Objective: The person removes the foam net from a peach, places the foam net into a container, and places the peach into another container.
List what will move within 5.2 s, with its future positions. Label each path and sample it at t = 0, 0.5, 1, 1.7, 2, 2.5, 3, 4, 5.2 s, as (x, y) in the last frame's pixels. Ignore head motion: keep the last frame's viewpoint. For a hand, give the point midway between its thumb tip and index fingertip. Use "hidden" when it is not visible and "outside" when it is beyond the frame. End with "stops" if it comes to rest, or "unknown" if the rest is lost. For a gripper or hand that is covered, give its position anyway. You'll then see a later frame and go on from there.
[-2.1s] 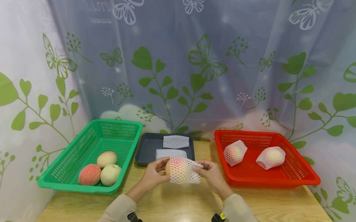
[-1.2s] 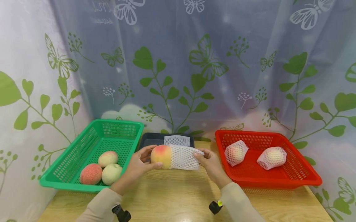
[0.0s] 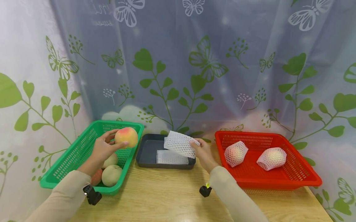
yellow-red peach: (126, 138) (120, 141) (121, 140) (122, 146) (124, 148) (124, 149) stops
white foam net: (181, 144) (179, 147) (178, 152) (176, 154) (175, 155) (174, 156) (175, 155) stops
left hand: (126, 134) (121, 135) (123, 135) (125, 143) (127, 144) (126, 146) (126, 147) (127, 141) (150, 137)
right hand: (190, 140) (188, 141) (187, 145) (184, 148) (184, 149) (182, 149) (182, 149) (183, 144) (200, 131)

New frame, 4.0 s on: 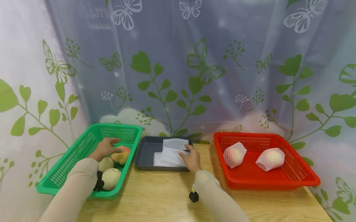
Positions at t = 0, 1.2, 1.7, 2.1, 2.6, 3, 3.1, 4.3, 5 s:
left hand: (125, 144) (148, 139) (168, 146) (186, 152) (205, 161) (217, 167) (218, 168) (223, 168) (223, 168)
right hand: (182, 146) (199, 133) (218, 132) (232, 133) (249, 135) (262, 135) (264, 136) (269, 143) (267, 148)

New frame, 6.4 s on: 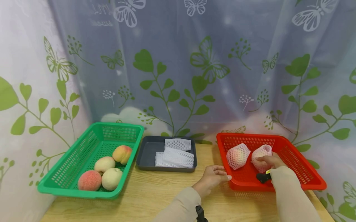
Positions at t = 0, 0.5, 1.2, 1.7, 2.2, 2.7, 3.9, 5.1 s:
pale cream-pink peach: (261, 158) (263, 159) (261, 150) (253, 146) (242, 148) (227, 153) (194, 171) (186, 182)
white foam net: (261, 157) (263, 158) (261, 149) (253, 145) (242, 147) (227, 152) (194, 169) (187, 182)
left hand: (226, 170) (226, 170) (226, 170) (226, 170) (222, 164) (212, 153) (188, 165) (181, 173)
right hand: (257, 153) (257, 154) (255, 145) (250, 141) (240, 141) (226, 147) (198, 165) (192, 171)

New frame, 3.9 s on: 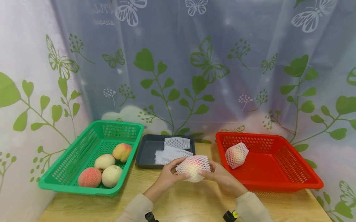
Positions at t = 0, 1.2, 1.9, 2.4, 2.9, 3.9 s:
pale cream-pink peach: (193, 169) (185, 180) stops
white foam net: (193, 167) (186, 180) stops
left hand: (187, 164) (180, 171) (179, 171) (176, 170) (172, 166) (159, 155)
right hand: (198, 163) (191, 170) (191, 170) (191, 169) (197, 165) (206, 160)

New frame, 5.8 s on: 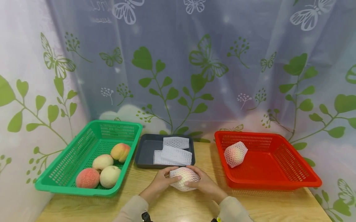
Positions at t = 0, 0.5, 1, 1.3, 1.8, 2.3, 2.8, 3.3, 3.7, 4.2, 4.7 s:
pale cream-pink peach: (184, 179) (185, 179) (186, 174) (189, 171) (191, 168) (191, 169) (191, 169) (186, 171) (183, 171) (180, 170) (175, 168)
white foam net: (184, 179) (185, 179) (186, 174) (189, 171) (192, 168) (192, 169) (192, 169) (188, 171) (186, 171) stops
left hand: (180, 169) (180, 169) (181, 164) (180, 159) (174, 160) (177, 163) (180, 164) (181, 166) (179, 167) (175, 166) (172, 163)
right hand: (186, 170) (185, 172) (187, 167) (190, 164) (194, 161) (195, 162) (195, 162) (192, 163) (192, 164) (192, 163) (192, 161)

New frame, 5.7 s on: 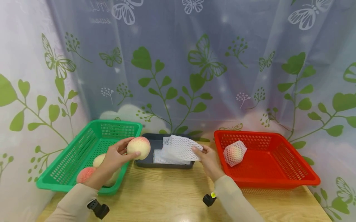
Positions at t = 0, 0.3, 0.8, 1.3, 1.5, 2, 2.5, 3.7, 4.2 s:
pale cream-pink peach: (139, 148) (122, 142) (100, 139) (89, 147) (86, 148) (86, 154) (89, 157) (87, 159) (87, 159)
white foam net: (185, 149) (180, 145) (176, 148) (173, 154) (173, 154) (173, 154) (173, 154) (174, 152) (174, 152)
left hand: (139, 143) (123, 137) (104, 134) (94, 141) (91, 143) (91, 148) (93, 153) (104, 142) (130, 138)
right hand: (193, 145) (189, 143) (185, 144) (180, 149) (180, 150) (179, 150) (179, 150) (184, 139) (193, 130)

